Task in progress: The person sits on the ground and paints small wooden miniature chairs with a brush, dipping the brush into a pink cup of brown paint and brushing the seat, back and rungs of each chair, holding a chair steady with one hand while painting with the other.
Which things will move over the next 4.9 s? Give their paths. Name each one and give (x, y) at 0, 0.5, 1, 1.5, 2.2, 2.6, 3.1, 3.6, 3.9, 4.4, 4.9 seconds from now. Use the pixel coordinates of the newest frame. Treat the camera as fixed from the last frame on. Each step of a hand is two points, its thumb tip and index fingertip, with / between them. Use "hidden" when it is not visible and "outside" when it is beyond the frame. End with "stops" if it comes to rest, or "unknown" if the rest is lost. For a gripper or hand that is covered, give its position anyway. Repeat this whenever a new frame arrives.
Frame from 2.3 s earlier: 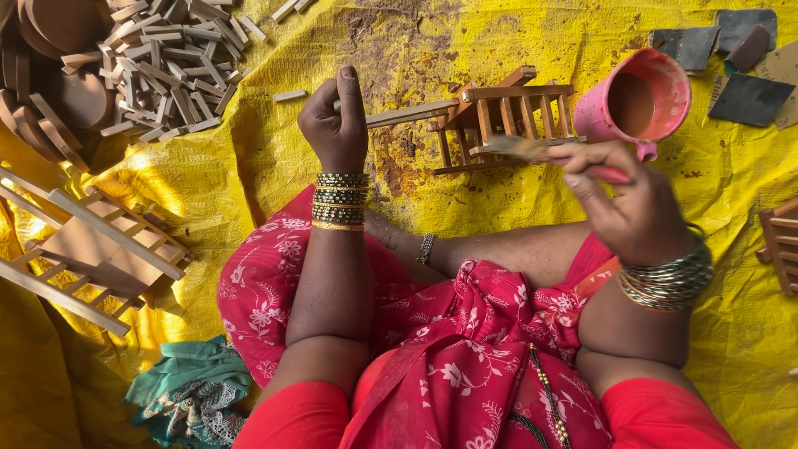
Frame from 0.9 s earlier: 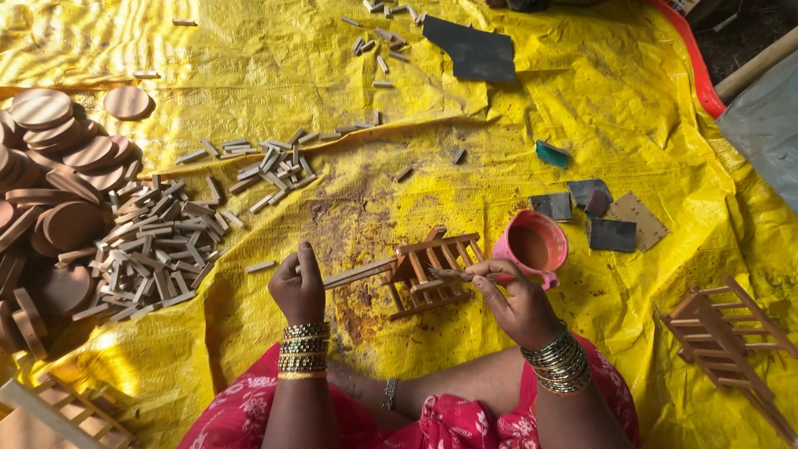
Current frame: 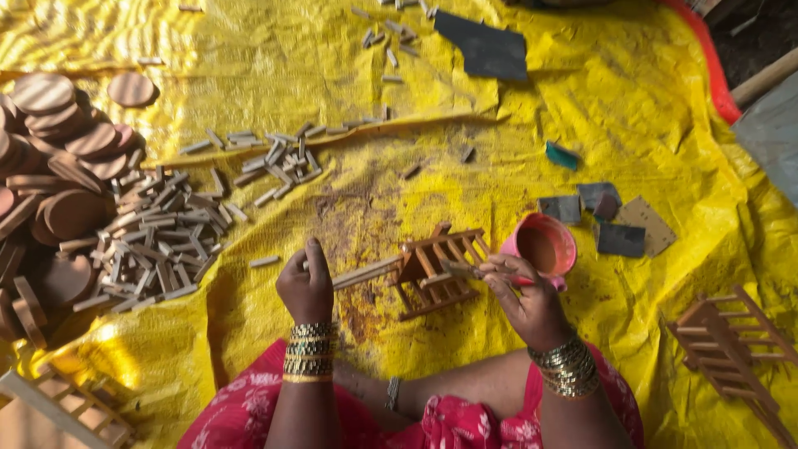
red-handled paintbrush: (486, 274) (552, 257) (543, 248) (497, 261) (491, 256) (493, 256) (494, 254) (483, 262) (495, 246) (468, 263) (512, 244)
left hand: (311, 241)/(325, 261) (309, 248)/(311, 282) (309, 247)/(313, 279) (305, 245)/(314, 271) (306, 244)/(317, 269) (306, 244)/(317, 271) (309, 243)/(321, 268) (314, 243)/(327, 259) stops
right hand: (493, 279)/(493, 264) (561, 246)/(563, 246) (547, 239)/(549, 238) (495, 256)/(496, 254) (491, 255)/(494, 250) (493, 254)/(496, 250) (494, 257)/(497, 252) (490, 262)/(494, 254) (503, 245)/(504, 241) (469, 269)/(472, 264) (516, 237)/(519, 235)

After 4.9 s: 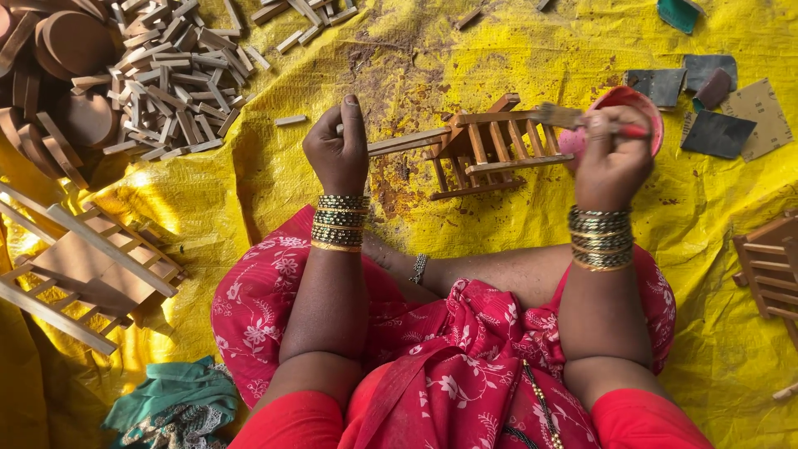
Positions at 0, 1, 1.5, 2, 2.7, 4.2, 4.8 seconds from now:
red-handled paintbrush: (589, 122) (583, 104) (588, 113) (594, 111) (617, 123) (608, 102) (621, 105)
left hand: (350, 98)/(364, 125) (349, 100)/(358, 133) (345, 100)/(353, 137) (345, 99)/(353, 137) (342, 99)/(350, 135) (347, 92)/(350, 111) (356, 117)/(330, 71)
right hand: (597, 114)/(601, 112) (616, 104)/(618, 100) (609, 106)/(614, 103) (617, 108)/(620, 105) (645, 110)/(648, 109) (625, 109)/(623, 104) (655, 123)/(659, 117)

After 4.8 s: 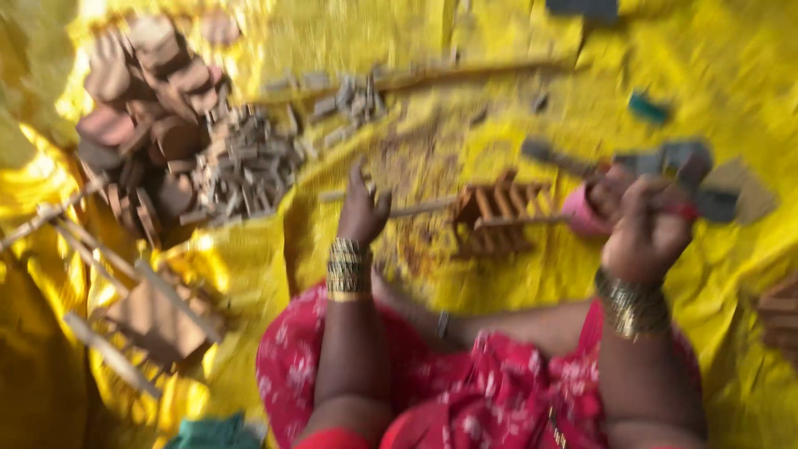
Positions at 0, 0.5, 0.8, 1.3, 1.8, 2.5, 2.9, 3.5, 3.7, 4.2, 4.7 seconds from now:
small brown wooden chair with long shafts: (480, 215) (473, 197) (471, 189) (469, 197) (468, 219) stops
red-handled paintbrush: (605, 178) (631, 183) (626, 184) (616, 188) (498, 202) (500, 216) (501, 220) (515, 227) (515, 205) (498, 207) (504, 206)
left hand: (384, 196)/(365, 160) (368, 185)/(361, 202) (358, 182)/(372, 188) (349, 181)/(366, 187) (363, 184)/(370, 182) (378, 178)/(379, 182) (376, 180)/(376, 182) (357, 187)/(349, 172) (360, 188)/(360, 197) (360, 190)/(358, 197) (364, 186)/(363, 193)
right hand: (636, 191)/(638, 187) (668, 191)/(669, 187) (662, 193)/(662, 191) (646, 188)/(644, 188) (505, 207)/(503, 198) (512, 226)/(505, 220) (511, 233)/(503, 228) (520, 230)/(513, 221) (518, 214)/(514, 205) (508, 218)/(504, 208) (506, 218)/(503, 209)

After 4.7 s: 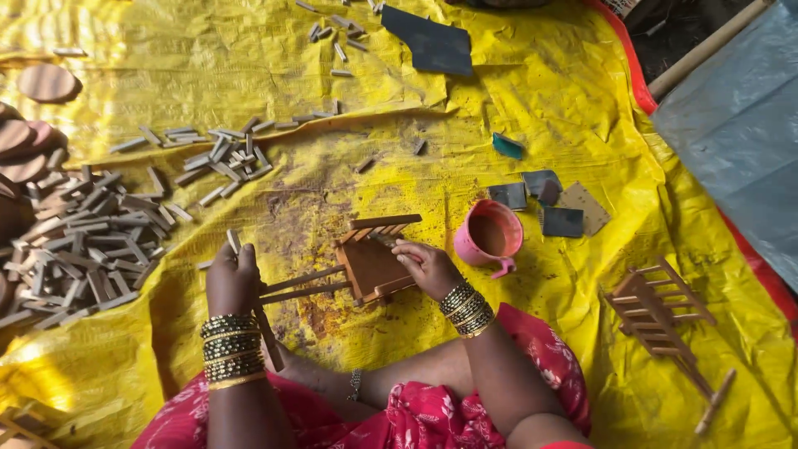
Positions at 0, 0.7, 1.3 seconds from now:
red-handled paintbrush: (399, 246) (418, 245) (419, 243)
right hand: (403, 257)/(399, 249) (423, 254)/(419, 245) (426, 250)/(422, 242)

